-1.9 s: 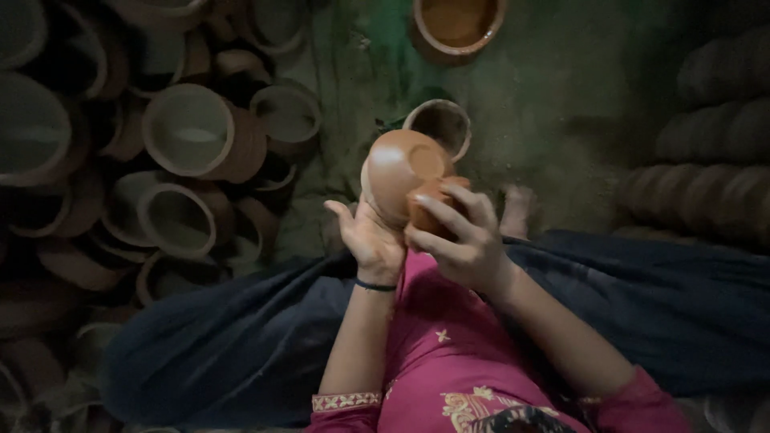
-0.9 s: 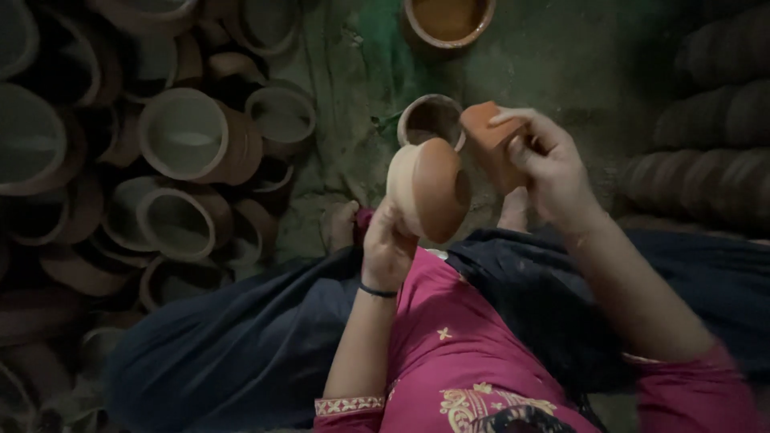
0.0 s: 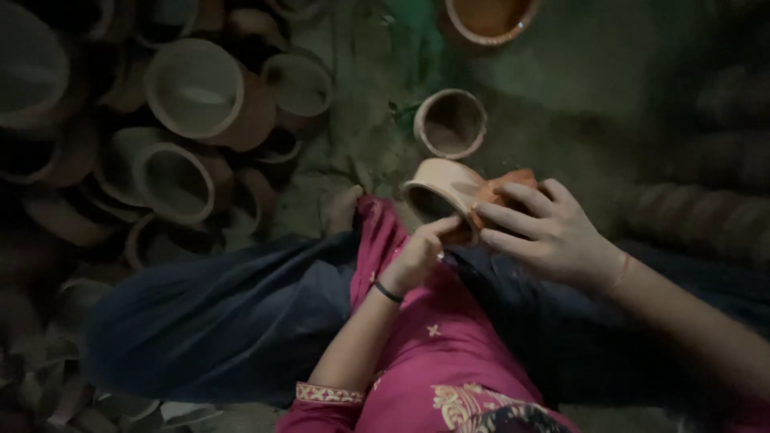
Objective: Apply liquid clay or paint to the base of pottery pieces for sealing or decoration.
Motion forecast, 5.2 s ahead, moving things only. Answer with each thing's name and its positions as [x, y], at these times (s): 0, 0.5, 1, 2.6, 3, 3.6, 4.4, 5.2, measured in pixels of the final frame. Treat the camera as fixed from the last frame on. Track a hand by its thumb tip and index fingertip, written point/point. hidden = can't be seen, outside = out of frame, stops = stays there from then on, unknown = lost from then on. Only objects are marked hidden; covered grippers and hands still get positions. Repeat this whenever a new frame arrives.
orange sponge: [503, 200] [493, 207] [489, 211] [505, 219] [570, 173] [500, 112] [492, 150] [438, 202]
small clay pot with orange coating: [445, 198] [435, 200] [440, 205] [448, 196] [458, 142] [456, 145] [454, 156] [457, 149]
left hand: [424, 227]/[458, 208] [374, 194]/[441, 201] [371, 202]/[431, 181] [414, 221]/[456, 192] [458, 130]/[476, 124] [422, 167]/[402, 142] [421, 183]/[413, 145] [424, 179]/[412, 141]
right hand: [501, 248]/[487, 233] [496, 255]/[479, 243] [487, 255]/[470, 245] [495, 249]/[492, 240] [574, 202]/[564, 182] [491, 116]/[495, 100] [489, 174]/[481, 159] [443, 205]/[444, 194]

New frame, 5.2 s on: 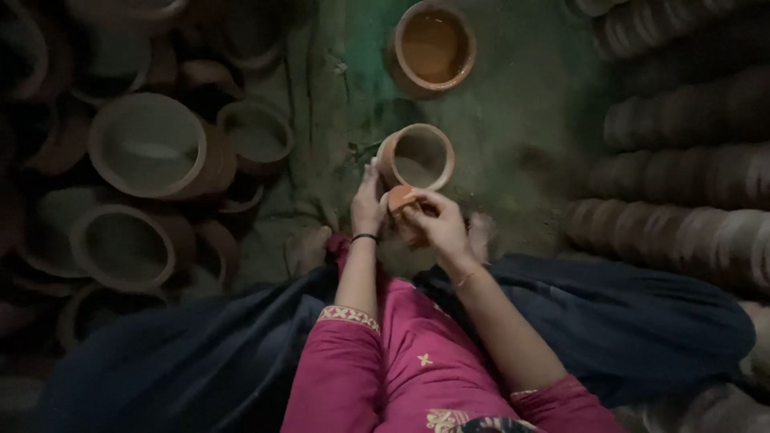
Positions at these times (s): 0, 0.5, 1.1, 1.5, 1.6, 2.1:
orange sponge: [404, 209] [578, 177] [577, 161] [571, 155] [556, 152] [546, 159]
small clay pot with orange coating: [416, 160] [425, 121] [421, 75] [67, 47] outside [26, 245]
left hand: [388, 191]/[373, 154] [411, 152]/[419, 127] [419, 127]/[433, 123] [149, 129]/[152, 125] [87, 160]/[86, 154] [87, 231]/[95, 233]
right hand: [409, 212]/[410, 201] [602, 172]/[602, 159] [609, 158]/[606, 144] [579, 183]/[587, 144] [545, 199]/[575, 146] [545, 214]/[549, 159]

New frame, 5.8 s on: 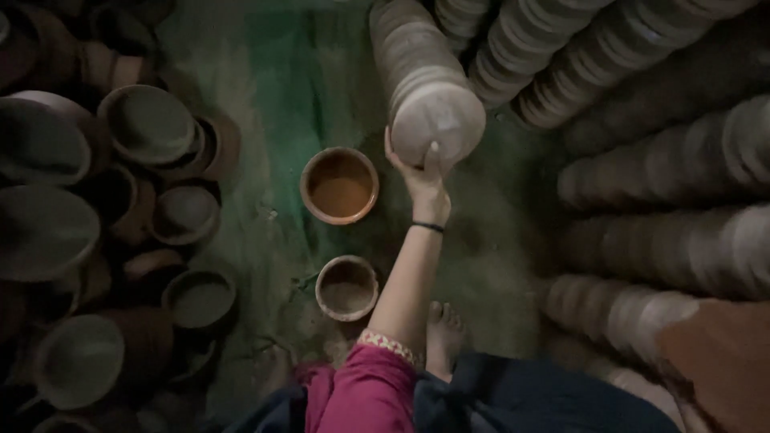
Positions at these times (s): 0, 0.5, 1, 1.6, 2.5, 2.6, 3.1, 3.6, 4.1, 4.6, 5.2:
orange sponge: hidden hidden [767, 380] outside outside outside outside outside outside outside outside
small round clay pot: [438, 123] [441, 165] [438, 190] [379, 409] [372, 431] outside [373, 432] [375, 422] outside [365, 430] [352, 429]
stack of uncoated clay pots: [413, 54] [414, 73] [432, 84] hidden hidden hidden hidden hidden hidden hidden hidden
left hand: [437, 141]/[389, 130] [438, 191]/[396, 163] [428, 210]/[418, 193] [323, 407]/[355, 385] outside/[345, 412] outside/[348, 412] outside/[348, 413] [335, 428]/[354, 408] outside/[371, 416] outside/[354, 410] outside/[338, 407]

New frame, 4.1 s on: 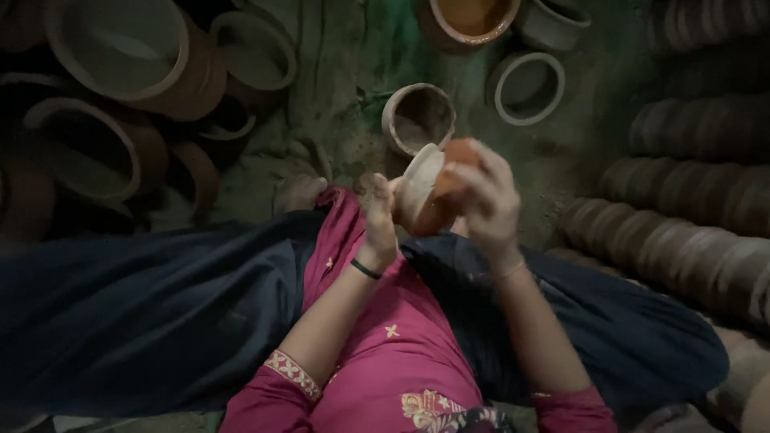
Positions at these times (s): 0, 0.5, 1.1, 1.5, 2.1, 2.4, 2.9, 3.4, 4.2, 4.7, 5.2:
orange sponge: [460, 171] [442, 193] [447, 205] [484, 161] [498, 192] [460, 194] [473, 193] [462, 205] [458, 195] [462, 180] [470, 184]
small round clay pot: [427, 190] [429, 179] [418, 172] [424, 190] [430, 183] [432, 184] [425, 182] [421, 195] [427, 185] [424, 171] [430, 184]
left hand: [374, 179]/[417, 179] [371, 178]/[411, 164] [358, 167]/[401, 152] [361, 167]/[404, 161] [372, 165]/[402, 156] [388, 172]/[436, 174] [435, 219]/[444, 213] [421, 185]/[432, 215] [412, 183]/[448, 183] [411, 164]/[448, 177] [416, 173]/[459, 188]
right hand: [465, 188]/[453, 168] [433, 215]/[418, 207] [421, 227]/[418, 225] [487, 180]/[484, 155] [498, 204]/[498, 183] [464, 215]/[459, 199] [478, 220]/[468, 198] [464, 239]/[458, 218] [461, 215]/[455, 190] [451, 211]/[456, 191] [467, 205]/[462, 192]

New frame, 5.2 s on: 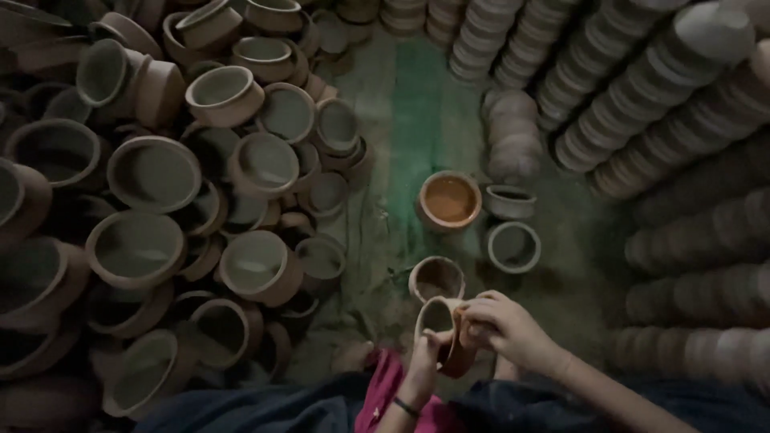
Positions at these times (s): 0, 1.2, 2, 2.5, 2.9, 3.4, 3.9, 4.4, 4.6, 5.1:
orange sponge: [467, 325] [467, 325] [460, 310] [480, 322] [509, 268] [444, 253] [443, 275] [403, 290] [454, 310] [435, 262]
small round clay pot: [443, 334] [440, 313] [429, 317] [434, 328] [423, 280] [429, 289] [426, 284] [432, 292] stops
left hand: [426, 329]/[470, 332] [393, 305]/[443, 294] [392, 312]/[444, 303] [390, 320]/[438, 313] [416, 263]/[433, 263] [410, 322]/[387, 284] [410, 321]/[392, 284] [403, 322]/[394, 290] [406, 326]/[392, 290] [411, 328]/[396, 292]
right hand: [472, 342]/[463, 332] [468, 370]/[456, 357] [469, 324]/[453, 309] [472, 302]/[460, 303] [533, 256]/[515, 251] [434, 256]/[438, 248] [458, 291]/[446, 275] [413, 304]/[401, 295] [470, 340]/[455, 336] [444, 291]/[431, 288]

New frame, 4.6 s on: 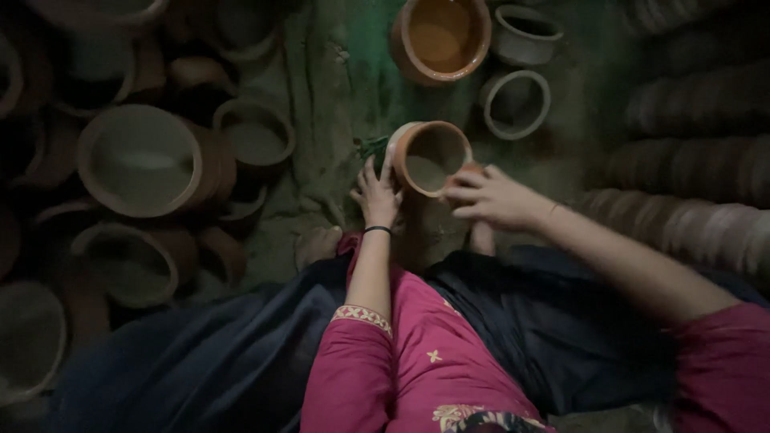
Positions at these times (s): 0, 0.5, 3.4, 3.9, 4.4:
orange sponge: [464, 183] [452, 121] hidden hidden hidden
small round clay pot: [430, 159] [431, 158] [55, 164] stops
uncoated gray clay pot: [516, 105] [516, 105] [516, 105] [541, 96] [541, 224]
left hand: [400, 192]/[387, 150] [406, 194]/[392, 153] [521, 148]/[531, 111] [521, 135]/[518, 126] [540, 219]/[528, 222]
right hand: [478, 219]/[461, 213] [457, 161]/[442, 156] unknown

